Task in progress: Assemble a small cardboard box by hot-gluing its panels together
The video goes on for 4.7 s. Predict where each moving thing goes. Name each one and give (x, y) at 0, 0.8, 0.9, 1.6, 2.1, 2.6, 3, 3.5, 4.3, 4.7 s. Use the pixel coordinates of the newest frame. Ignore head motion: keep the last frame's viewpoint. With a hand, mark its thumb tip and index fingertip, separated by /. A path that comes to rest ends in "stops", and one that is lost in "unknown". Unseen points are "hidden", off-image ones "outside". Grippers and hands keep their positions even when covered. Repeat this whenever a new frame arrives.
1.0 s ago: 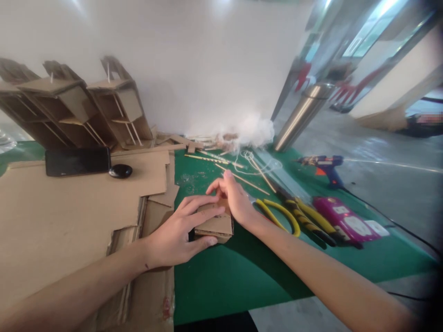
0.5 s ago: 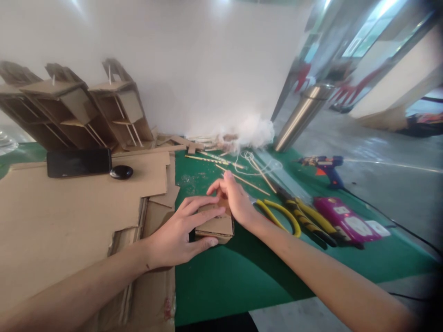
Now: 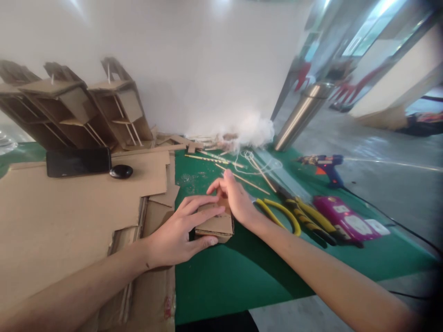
small cardboard box: (215, 222) (214, 220) (214, 220) (218, 213) (215, 207) (210, 206) (214, 213) stops
left hand: (215, 239)/(226, 210) (215, 238)/(224, 204) (215, 238)/(223, 204) (208, 233)/(221, 199) (208, 218)/(200, 179) (210, 216)/(208, 203) (212, 239)/(216, 215) (208, 233)/(209, 229) (208, 233)/(209, 230) (211, 236)/(211, 225)
right hand: (226, 168)/(209, 196) (228, 166)/(210, 197) (228, 166)/(211, 197) (237, 164)/(220, 189) (233, 172)/(221, 189) (231, 179)/(218, 197) (230, 178)/(216, 195) (226, 176)/(215, 195) stops

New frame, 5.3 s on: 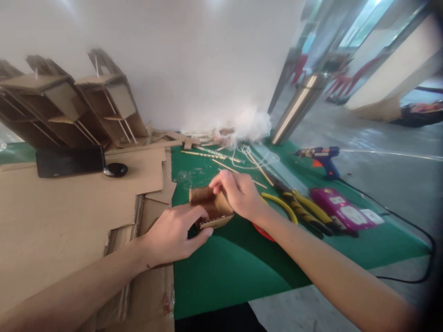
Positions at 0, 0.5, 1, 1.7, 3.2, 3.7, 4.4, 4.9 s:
blue hot glue gun: (323, 157) (323, 157) (323, 157) (323, 157) (325, 159) (322, 157) (258, 267) (227, 253)
left hand: (206, 228)/(204, 225) (204, 217)/(201, 190) (212, 242)/(206, 187) (209, 225)/(215, 197) (207, 224)/(219, 209) (207, 224)/(220, 210) (207, 230)/(220, 210) (205, 231)/(220, 212)
right hand: (220, 170)/(211, 191) (229, 151)/(219, 180) unknown

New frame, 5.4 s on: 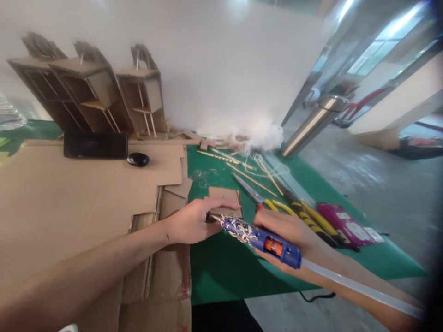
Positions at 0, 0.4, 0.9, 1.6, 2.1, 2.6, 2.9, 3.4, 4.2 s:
blue hot glue gun: (261, 240) (262, 239) (265, 238) (272, 240) (276, 240) (283, 241) (285, 241) (289, 241) (295, 242)
right hand: (254, 237)/(262, 242) (254, 236)/(264, 240) (257, 238)/(267, 241) (261, 238)/(272, 242) (265, 238)/(277, 244) (267, 237)/(278, 243) (269, 237)/(280, 244) (270, 239)/(284, 245) (275, 239)/(290, 247)

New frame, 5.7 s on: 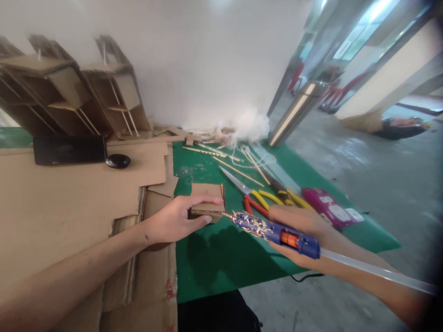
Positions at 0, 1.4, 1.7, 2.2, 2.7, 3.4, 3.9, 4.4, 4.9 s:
blue hot glue gun: (277, 234) hidden (284, 200) (268, 197) (271, 198) (269, 200) stops

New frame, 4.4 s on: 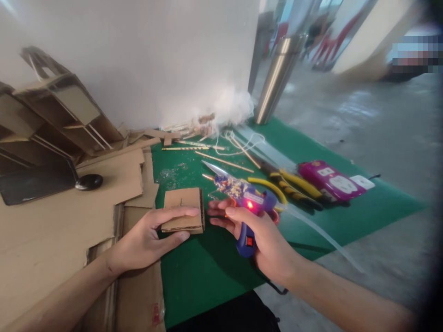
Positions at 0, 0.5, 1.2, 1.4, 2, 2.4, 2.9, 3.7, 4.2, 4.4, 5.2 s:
blue hot glue gun: (248, 201) (247, 201) (245, 201) (245, 201) (247, 202) (251, 205) (252, 206) (253, 206) (254, 208) (254, 208) (256, 213)
right hand: (224, 206)/(221, 207) (223, 208)/(220, 204) (222, 207)/(220, 208) (222, 208)/(220, 207) (223, 208)/(219, 207) (227, 213)/(226, 221) (227, 216)/(230, 226) (229, 218)/(235, 229) (232, 222)/(238, 233) (232, 222)/(238, 235) (234, 230)/(244, 242)

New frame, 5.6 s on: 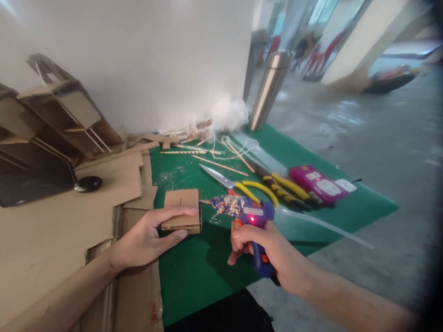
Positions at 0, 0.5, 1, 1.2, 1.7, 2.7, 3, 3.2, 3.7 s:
blue hot glue gun: (251, 215) (252, 218) (254, 222) (255, 222) (256, 226) (258, 233) (259, 234) (259, 235) (263, 233)
right hand: (231, 232)/(241, 245) (233, 237)/(246, 252) (237, 241)/(251, 256) (238, 243)/(251, 258) (240, 247)/(256, 263) (243, 258)/(262, 272) (243, 260)/(261, 272) (244, 260)/(263, 273) (244, 253)/(263, 274)

